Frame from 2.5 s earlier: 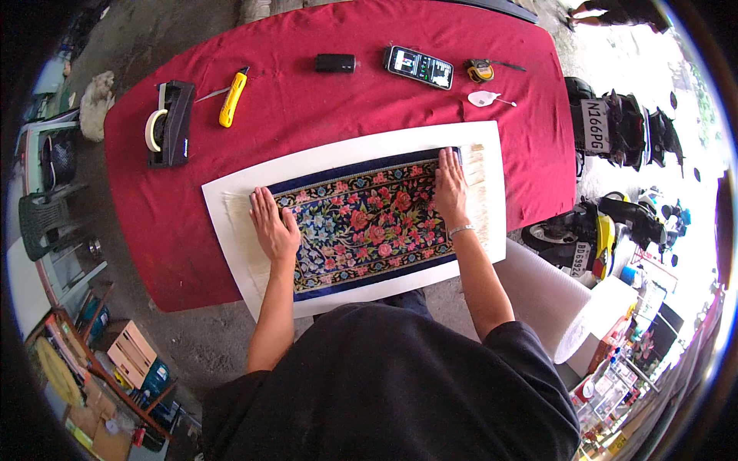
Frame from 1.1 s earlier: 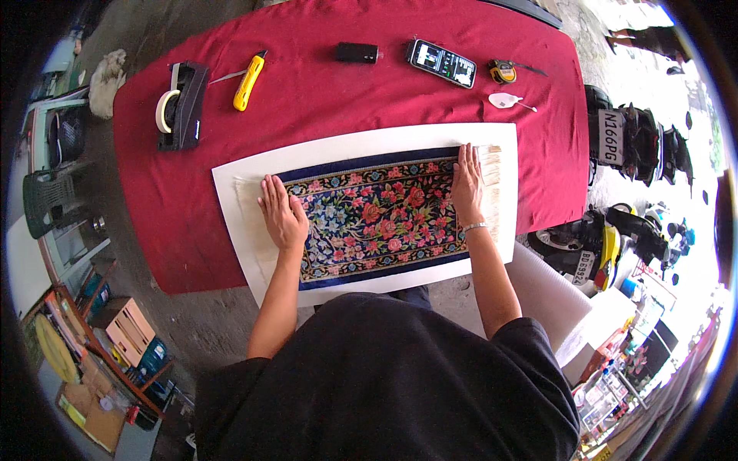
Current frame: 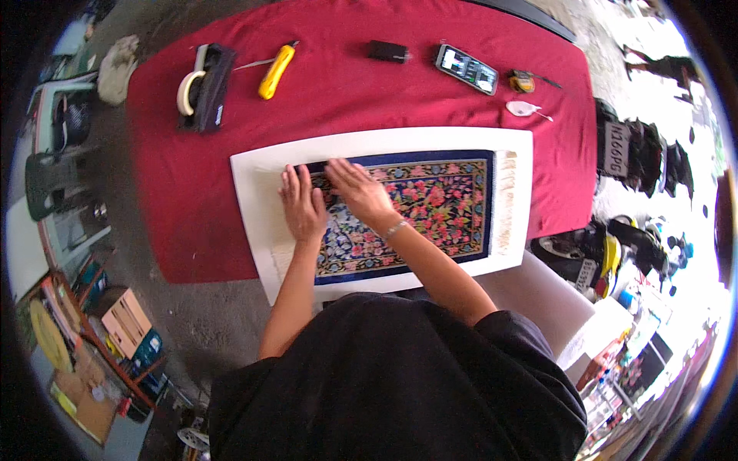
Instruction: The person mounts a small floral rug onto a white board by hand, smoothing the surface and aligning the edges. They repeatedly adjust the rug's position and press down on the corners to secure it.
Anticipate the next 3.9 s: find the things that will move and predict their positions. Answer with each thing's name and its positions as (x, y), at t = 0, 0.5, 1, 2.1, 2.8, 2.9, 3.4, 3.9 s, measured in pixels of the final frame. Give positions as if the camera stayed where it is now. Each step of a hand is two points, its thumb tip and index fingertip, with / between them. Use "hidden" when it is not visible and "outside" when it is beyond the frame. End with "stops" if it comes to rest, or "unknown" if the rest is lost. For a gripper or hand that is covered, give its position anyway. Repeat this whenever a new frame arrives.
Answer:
left hand: (318, 188)/(301, 166) (312, 188)/(297, 167) (305, 199)/(288, 172) (312, 188)/(296, 167) (310, 195)/(297, 166) (307, 193)/(294, 167) (317, 190)/(295, 167) (436, 242)/(439, 213)
right hand: (340, 191)/(329, 167) (454, 171)/(464, 153) (329, 190)/(323, 166) (443, 168)/(453, 148) (324, 195)/(312, 173) (368, 192)/(356, 170) (502, 208)/(509, 191) (477, 285)/(477, 275)

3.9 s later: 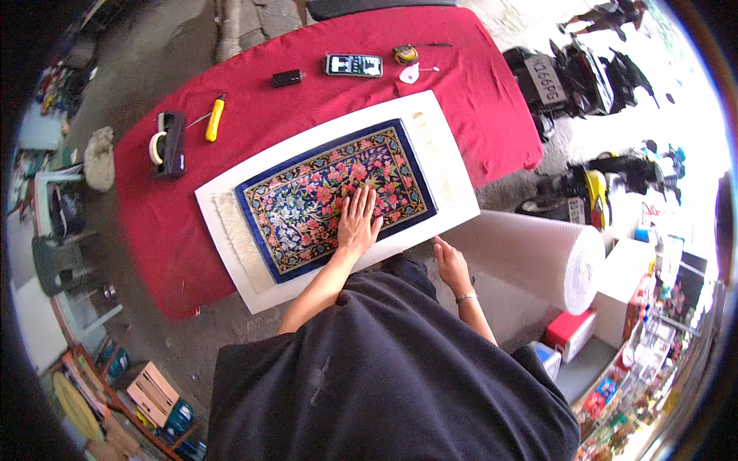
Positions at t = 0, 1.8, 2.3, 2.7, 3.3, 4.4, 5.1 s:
left hand: (381, 218)/(372, 189) (270, 269)/(246, 253) (256, 261)/(242, 243) (259, 249)/(251, 230) (247, 252)/(243, 237) (246, 251)/(243, 240) (248, 233)/(227, 216)

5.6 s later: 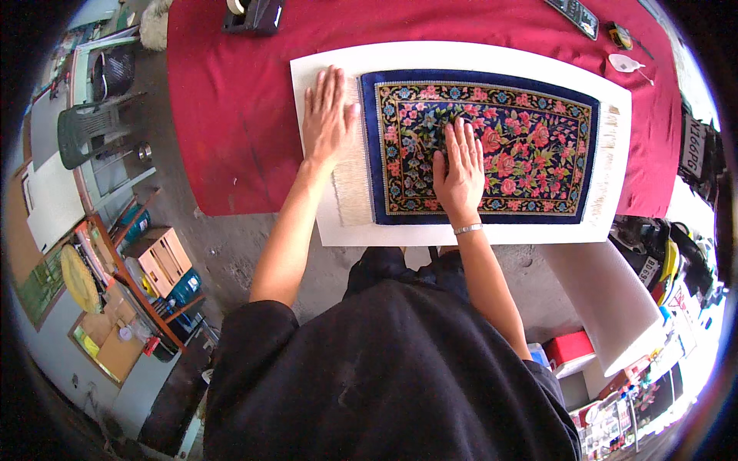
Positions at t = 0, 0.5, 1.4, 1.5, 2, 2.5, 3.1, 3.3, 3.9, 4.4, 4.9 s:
left hand: (356, 102)/(341, 69) (318, 118)/(298, 92) (350, 196)/(333, 171) (352, 215)/(335, 191) (398, 258)/(382, 238) (410, 258)/(398, 243) (409, 261)/(398, 253) (408, 259)/(398, 254) (404, 262)/(404, 257) stops
right hand: (441, 152)/(451, 124) (480, 216)/(495, 192) (561, 218)/(580, 202) (570, 221)/(588, 204) (580, 227)/(593, 209) (573, 228)/(577, 212) (578, 223)/(585, 207) (578, 222)/(583, 205) (575, 227)/(579, 214) (573, 223)/(576, 214) (576, 223)/(582, 209)

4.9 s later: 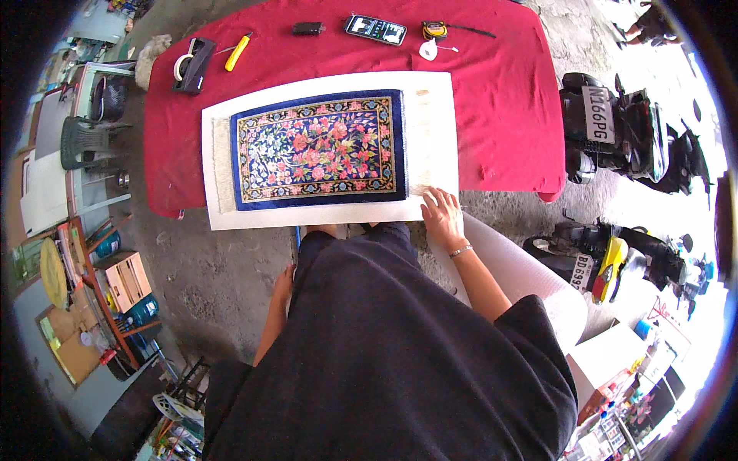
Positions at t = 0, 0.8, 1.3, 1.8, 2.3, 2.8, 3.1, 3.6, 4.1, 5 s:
left hand: (288, 262)/(296, 266) (288, 258)/(289, 260) (294, 210)/(295, 200) (338, 137)/(344, 125) (417, 134)/(424, 113) (419, 125)/(420, 98) (428, 130)/(428, 100) (452, 132)/(446, 100) (321, 216)/(328, 201) (281, 287)/(289, 287)
right hand: (423, 208)/(423, 192) (426, 200)/(437, 177) (419, 131)/(431, 114) (436, 125)/(447, 112) (429, 122)/(430, 107) (423, 116)/(427, 98) (445, 116)/(451, 101) (445, 155)/(451, 141) (422, 234)/(425, 222) (368, 251)/(375, 245)

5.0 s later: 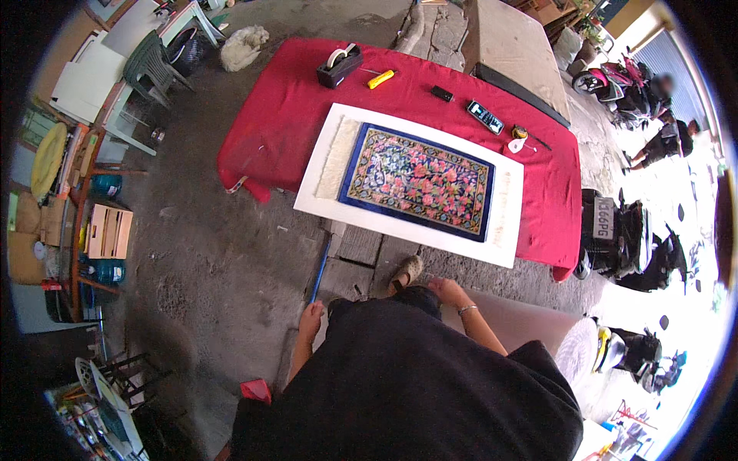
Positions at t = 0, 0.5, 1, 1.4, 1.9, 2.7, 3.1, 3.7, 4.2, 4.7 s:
white board with floral rug: (417, 182) (417, 182) (417, 182) (417, 182) (417, 182) (414, 199) (411, 195) (419, 200) (424, 190) (424, 190)
left hand: (318, 302)/(321, 305) (291, 337)/(289, 337) (333, 194)/(326, 177) (363, 174)/(355, 151) (300, 190)/(291, 181) (290, 226)/(286, 207) (294, 227)/(288, 213) (300, 225)/(293, 215) (275, 224)/(265, 217) (234, 202)/(233, 204)
right hand: (428, 286)/(430, 284) (421, 325)/(426, 327) (392, 192)/(397, 179) (388, 185)/(397, 165) (384, 187)/(394, 168) (499, 289)/(509, 280) (503, 285)/(508, 279) (509, 289)/(514, 289) (378, 114)/(380, 118) (334, 76)/(359, 80)

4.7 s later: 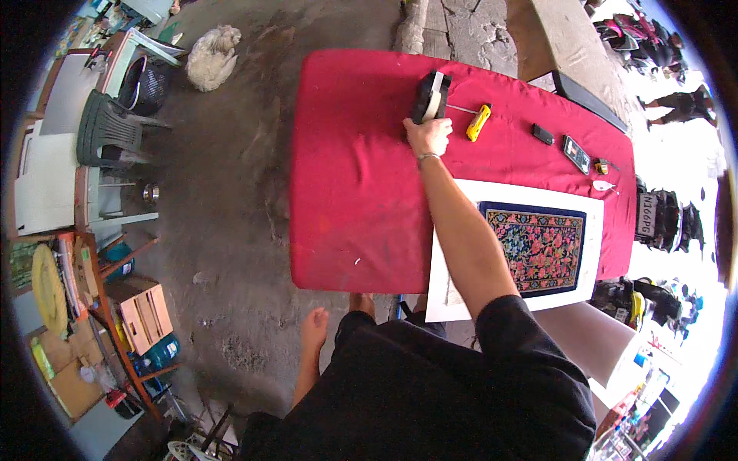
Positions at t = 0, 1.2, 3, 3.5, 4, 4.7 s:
black tape dispenser: (430, 101) (370, 172) (453, 219) stops
small piece of tape: hidden (378, 204) (517, 309) stops
left hand: (327, 313)/(322, 309) (362, 216)/(359, 200) (524, 284)/(536, 278) stops
right hand: (406, 121)/(443, 124) (381, 201)/(377, 205) (518, 311)/(515, 308) stops

